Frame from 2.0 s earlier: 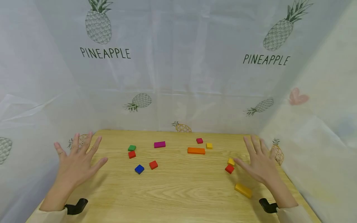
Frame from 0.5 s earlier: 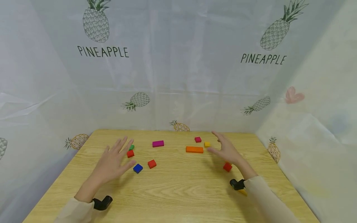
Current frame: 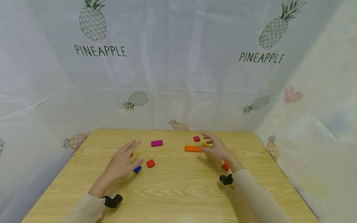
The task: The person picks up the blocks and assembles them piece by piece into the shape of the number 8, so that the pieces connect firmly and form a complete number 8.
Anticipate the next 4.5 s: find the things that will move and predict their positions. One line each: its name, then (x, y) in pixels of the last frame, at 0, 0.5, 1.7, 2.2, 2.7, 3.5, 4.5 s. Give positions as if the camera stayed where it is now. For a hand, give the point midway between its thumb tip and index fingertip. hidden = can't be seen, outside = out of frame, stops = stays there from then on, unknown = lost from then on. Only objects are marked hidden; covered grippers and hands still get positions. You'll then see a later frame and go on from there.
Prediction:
left hand: (140, 152) (146, 155) (150, 162) (150, 163) (150, 165) stops
right hand: (202, 142) (201, 145) (198, 150) stops

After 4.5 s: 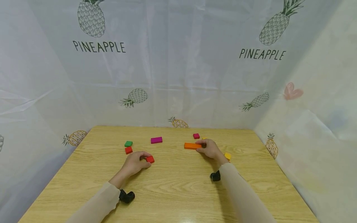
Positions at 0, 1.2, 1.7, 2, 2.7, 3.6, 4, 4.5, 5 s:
long orange block: (193, 146) (189, 150) (188, 156) (187, 159) (184, 163) (182, 165) stops
right hand: (197, 148) (193, 152) (192, 159) (191, 161) (189, 166) (186, 169) stops

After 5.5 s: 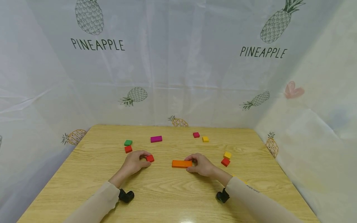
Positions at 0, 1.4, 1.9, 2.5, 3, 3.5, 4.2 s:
small red square block: (150, 159) (151, 157) (155, 155) (165, 152) (168, 155) stops
left hand: (150, 162) (151, 161) (156, 157) (166, 155) (169, 159) stops

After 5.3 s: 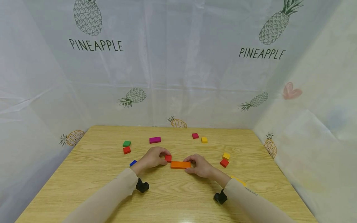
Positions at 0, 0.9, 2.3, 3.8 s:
left hand: (169, 162) (169, 161) (166, 157) (136, 167)

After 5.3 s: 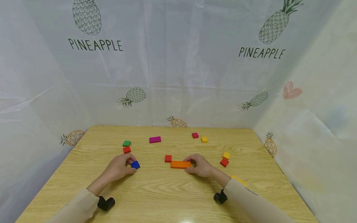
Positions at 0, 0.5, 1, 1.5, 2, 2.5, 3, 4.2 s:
small blue square block: (136, 165) (141, 166) (152, 167) (159, 168) (165, 169) stops
left hand: (135, 169) (141, 169) (152, 171) (160, 172) (166, 174) stops

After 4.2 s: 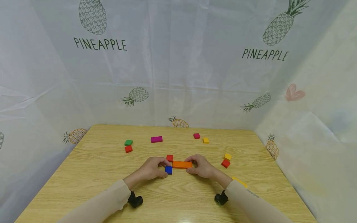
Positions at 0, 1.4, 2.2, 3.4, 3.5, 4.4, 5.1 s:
right hand: (186, 169) (186, 169) (186, 169) (185, 169) (186, 168) (204, 143) (208, 139)

